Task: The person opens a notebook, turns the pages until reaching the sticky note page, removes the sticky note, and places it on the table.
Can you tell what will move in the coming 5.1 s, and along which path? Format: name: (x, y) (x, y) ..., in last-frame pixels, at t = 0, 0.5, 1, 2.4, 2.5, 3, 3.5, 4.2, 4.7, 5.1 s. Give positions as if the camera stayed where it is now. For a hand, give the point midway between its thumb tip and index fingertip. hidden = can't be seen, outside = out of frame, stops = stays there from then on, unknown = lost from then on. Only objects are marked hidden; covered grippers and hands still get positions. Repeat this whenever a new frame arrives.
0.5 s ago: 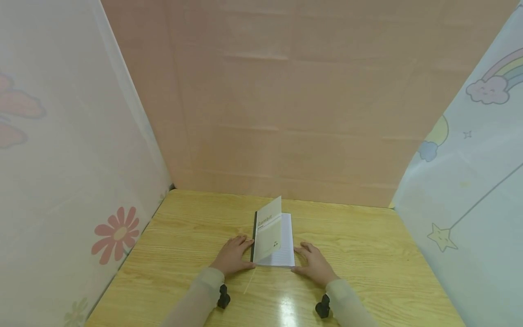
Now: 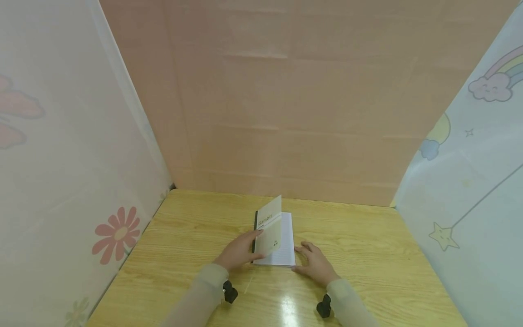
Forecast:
cream-covered notebook: (273, 237) (274, 236) (274, 237) (253, 236) stops
left hand: (267, 246) (291, 247) (280, 243) (218, 249) (218, 250) (218, 254) (219, 254) (226, 233) (265, 240) (280, 255)

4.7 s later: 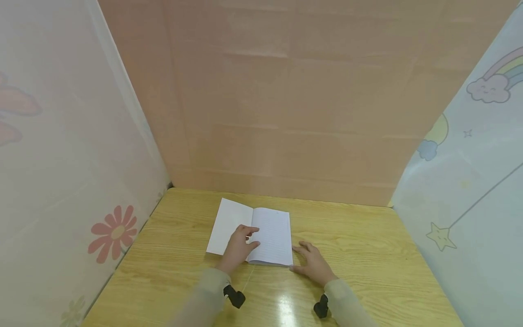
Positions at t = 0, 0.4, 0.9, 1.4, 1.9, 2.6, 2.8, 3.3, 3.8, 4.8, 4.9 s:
left hand: (263, 240) (278, 255) (283, 264) (282, 264) (280, 259) (280, 260) (279, 257) (277, 247) (274, 248) (239, 234) (236, 235)

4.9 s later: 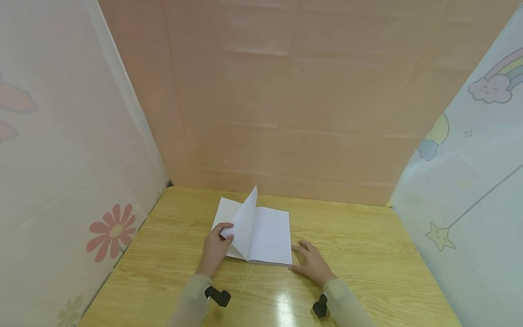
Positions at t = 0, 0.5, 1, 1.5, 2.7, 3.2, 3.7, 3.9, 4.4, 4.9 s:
left hand: (235, 234) (220, 244) (217, 249) (218, 251) (229, 235) (267, 237) (280, 253) (282, 256) (284, 262) (281, 251)

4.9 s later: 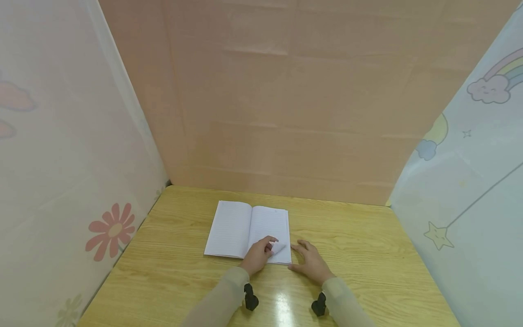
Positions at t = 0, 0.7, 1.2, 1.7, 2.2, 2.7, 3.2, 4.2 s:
left hand: (280, 251) (276, 250) (272, 241) (257, 230) (235, 230) (220, 240) (216, 248) (217, 249)

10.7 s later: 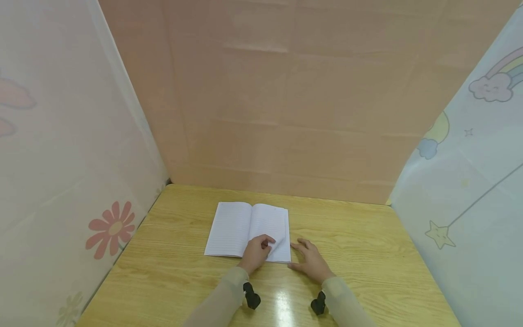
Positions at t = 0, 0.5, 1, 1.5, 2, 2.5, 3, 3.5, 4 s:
left hand: (277, 248) (262, 234) (242, 230) (221, 238) (216, 247) stops

